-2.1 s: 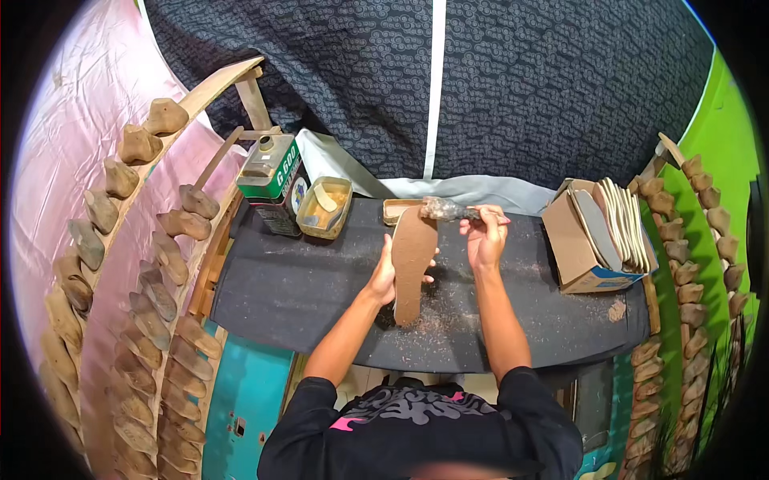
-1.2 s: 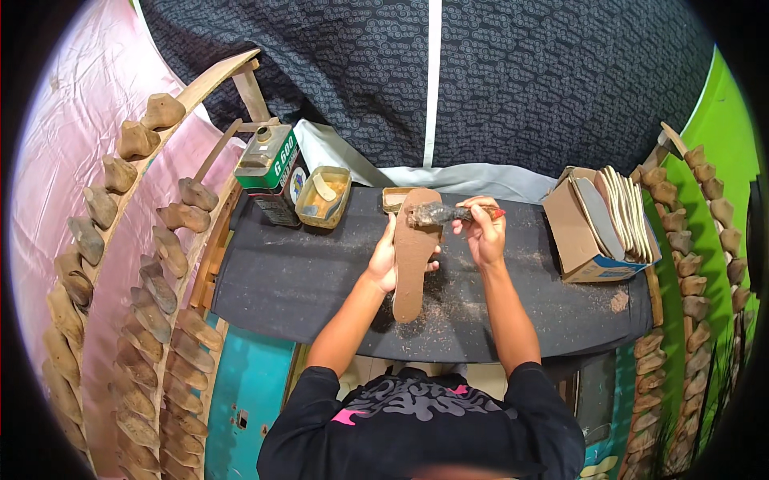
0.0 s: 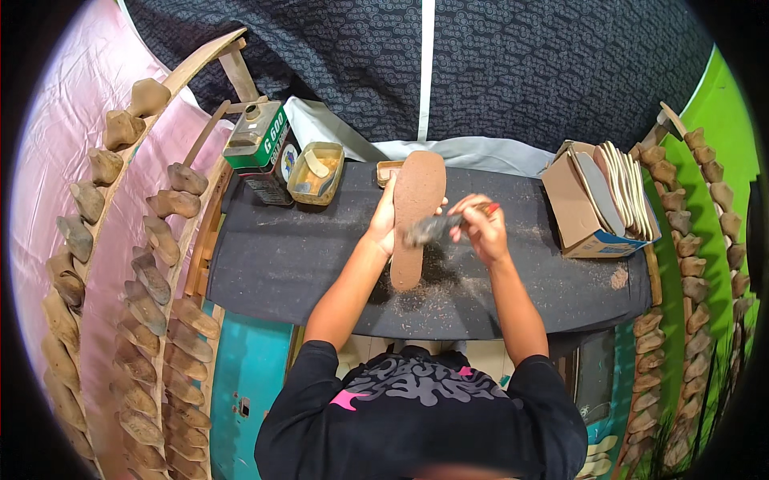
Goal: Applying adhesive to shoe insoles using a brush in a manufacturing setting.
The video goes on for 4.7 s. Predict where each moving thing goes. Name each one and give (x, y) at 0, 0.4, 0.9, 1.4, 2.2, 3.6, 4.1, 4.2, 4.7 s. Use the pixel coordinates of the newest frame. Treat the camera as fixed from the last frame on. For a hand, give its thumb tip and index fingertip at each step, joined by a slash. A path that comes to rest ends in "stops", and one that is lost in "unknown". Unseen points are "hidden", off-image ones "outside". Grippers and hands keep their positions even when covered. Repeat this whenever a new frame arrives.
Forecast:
brown shoe insole: (413, 218) (410, 213) (408, 202) (410, 203) (425, 220) (429, 235) stops
red-handled glue brush: (448, 222) (442, 225) (447, 210) (451, 245) (465, 241) (498, 219) (508, 198) (488, 217) (479, 218)
left hand: (391, 171)/(437, 179) (391, 163)/(433, 170) (383, 153)/(429, 158) (386, 156)/(430, 161) (407, 175)/(450, 185) (414, 192)/(452, 203) (424, 198)/(462, 212) (417, 197)/(455, 208) (419, 194)/(457, 207)
right hand: (468, 210)/(461, 210) (461, 211)/(453, 213) (466, 203)/(458, 205) (462, 229)/(457, 234) (486, 226)/(480, 229) (521, 210)/(514, 211) (530, 197)/(524, 195) (511, 207)/(504, 208) (501, 205)/(494, 207)

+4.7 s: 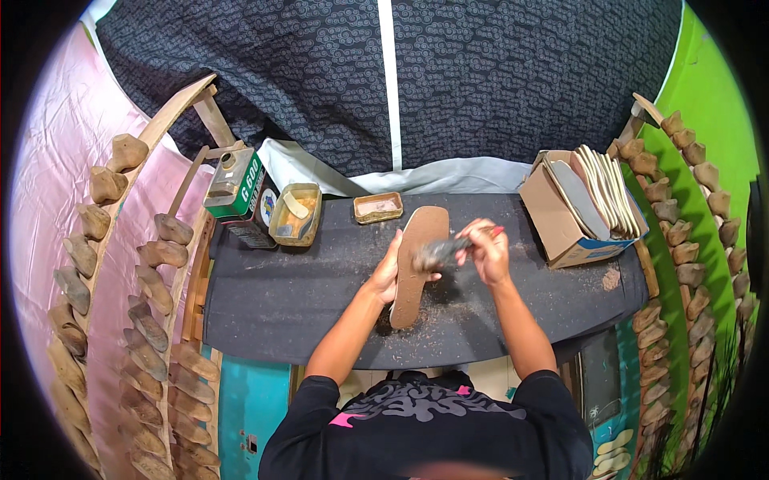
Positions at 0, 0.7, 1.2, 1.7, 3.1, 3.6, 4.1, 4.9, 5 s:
red-handled glue brush: (455, 246) (469, 219) (483, 210) (477, 217) (463, 270) (445, 282) (445, 276) (463, 246) (452, 246)
left hand: (394, 229)/(434, 237) (402, 234)/(437, 243) (398, 231)/(433, 240) (399, 228)/(439, 240) (387, 232)/(426, 238) (388, 226)/(432, 234) (398, 233)/(443, 244) (381, 221)/(427, 228) (382, 221)/(427, 229)
right hand: (476, 231)/(469, 233) (494, 211)/(486, 212) (504, 204)/(497, 205) (501, 210)/(495, 210) (483, 256)/(478, 261) (465, 269)/(459, 273) (465, 261)/(459, 265) (491, 236)/(483, 237) (478, 240)/(470, 241)

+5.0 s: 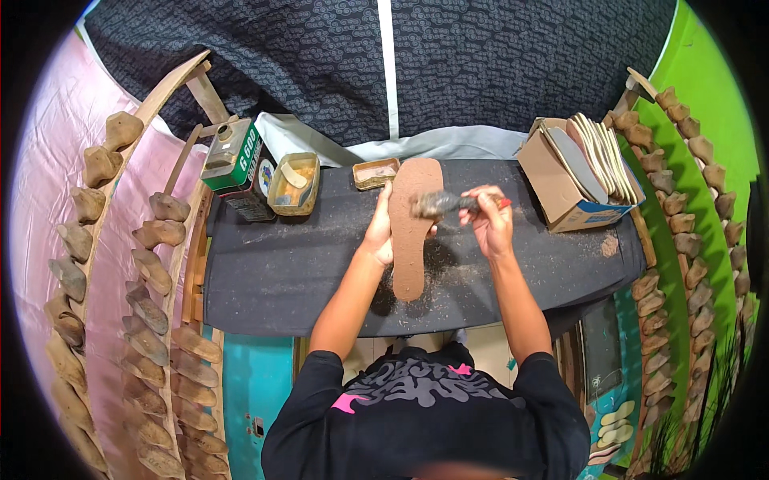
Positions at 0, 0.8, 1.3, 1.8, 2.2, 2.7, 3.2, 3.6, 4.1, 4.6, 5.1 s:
brown shoe insole: (411, 228) (389, 219) (392, 214) (390, 206) (389, 203) (397, 208) (399, 211) (399, 213) (402, 219) (399, 222) (392, 216)
red-handled glue brush: (457, 204) (436, 253) (434, 244) (444, 214) (442, 222) (455, 177) (437, 208) (433, 235) (438, 231) (426, 247) (429, 247)
left hand: (386, 182)/(430, 189) (360, 177)/(406, 177) (365, 171)/(410, 174) (360, 165)/(403, 164) (359, 161)/(404, 163) (372, 167)/(413, 171) (376, 171)/(417, 177) (375, 173)/(416, 179) (379, 178)/(420, 184) (376, 183)/(418, 191) (361, 177)/(406, 179)
right hand: (482, 198)/(474, 199) (451, 230)/(448, 235) (450, 220)/(446, 227) (460, 205)/(455, 207) (459, 205)/(456, 210) (481, 169)/(475, 170) (456, 187)/(453, 192) (447, 208)/(445, 214) (455, 209)/(453, 214) (435, 227)/(435, 233) (438, 230)/(436, 234)

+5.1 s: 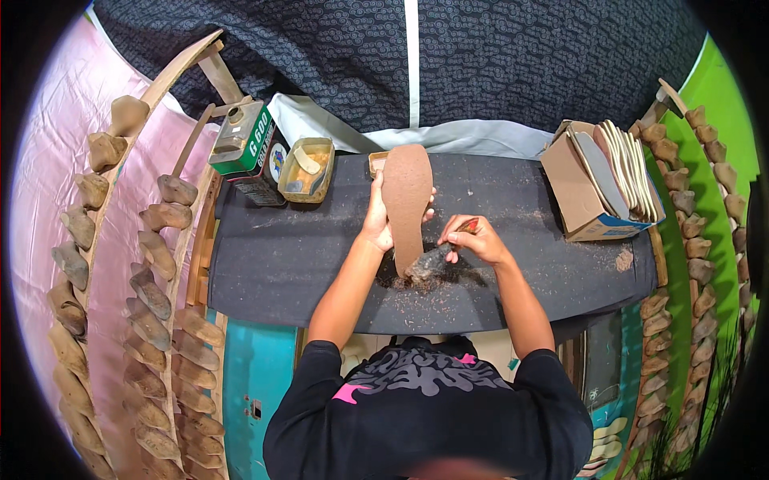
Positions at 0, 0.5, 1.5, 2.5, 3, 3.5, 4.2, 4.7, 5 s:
brown shoe insole: (406, 212) (384, 196) (368, 215) (392, 256) (397, 346) (370, 441) (362, 474) (347, 462) (343, 461)
red-handled glue brush: (442, 251) (438, 244) (410, 156) stops
left hand: (375, 170)/(423, 175) (350, 160)/(397, 160) (336, 184)/(375, 181) (353, 227)/(390, 221) (349, 342)/(377, 315) (366, 455)/(350, 442) outside/(349, 477) (352, 468)/(340, 468) (352, 467)/(339, 469)
right hand: (453, 231)/(451, 236) (445, 226)/(445, 232) (422, 152)/(418, 151) (408, 251)/(401, 246) (409, 332)/(402, 327) (371, 428)/(368, 425) (367, 470)/(347, 458) (354, 462)/(337, 450) (352, 460)/(334, 450)

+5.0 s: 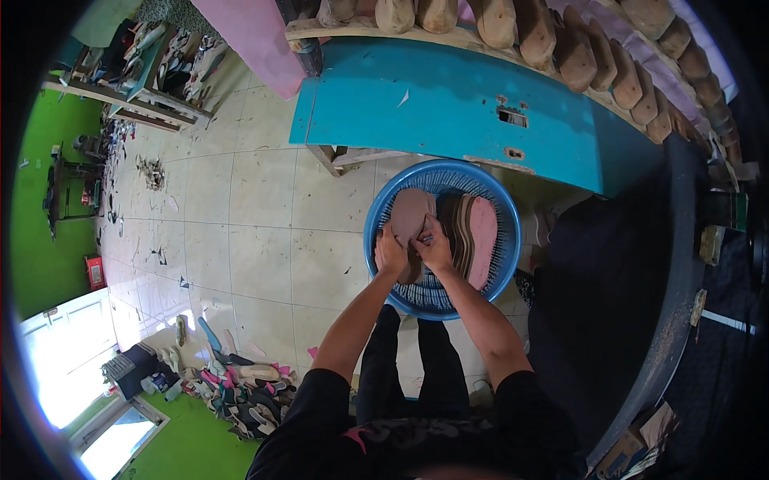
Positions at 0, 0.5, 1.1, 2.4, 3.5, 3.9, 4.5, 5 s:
left hand: (399, 241)/(389, 220) (398, 248)/(391, 220) (397, 247)/(387, 222) (638, 337)/(654, 316) (672, 398)/(677, 399) (661, 431)/(665, 432) stops
right hand: (413, 241)/(428, 214) (410, 245)/(425, 214) (408, 245)/(424, 220) (621, 426)/(627, 419) (634, 442)/(636, 440) (637, 458)/(639, 457) (646, 445)/(645, 447) (647, 449)/(644, 455)

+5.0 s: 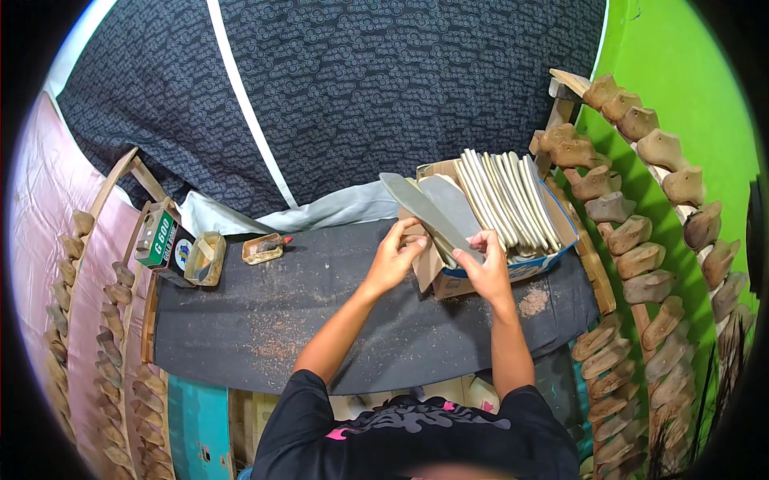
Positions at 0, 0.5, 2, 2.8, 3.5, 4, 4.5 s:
red-handled glue brush: (272, 244) (272, 244) (272, 244) (264, 237) (256, 243) (257, 237) (258, 234)
brown shoe insole with grey back: (433, 218) (369, 244) (236, 299) (235, 300) (241, 300) (236, 303) (232, 301)
left hand: (421, 242)/(422, 222) (359, 245)/(360, 234) (221, 284)/(242, 277) (216, 284)/(240, 275) (224, 284)/(249, 277) (219, 286)/(244, 279) (213, 286)/(238, 276)
right hand: (454, 252)/(473, 241) (391, 288)/(401, 262) (282, 268)/(284, 265) (269, 228)/(271, 227) (266, 238)/(267, 235) (266, 226)/(270, 225) (280, 219)/(280, 218)

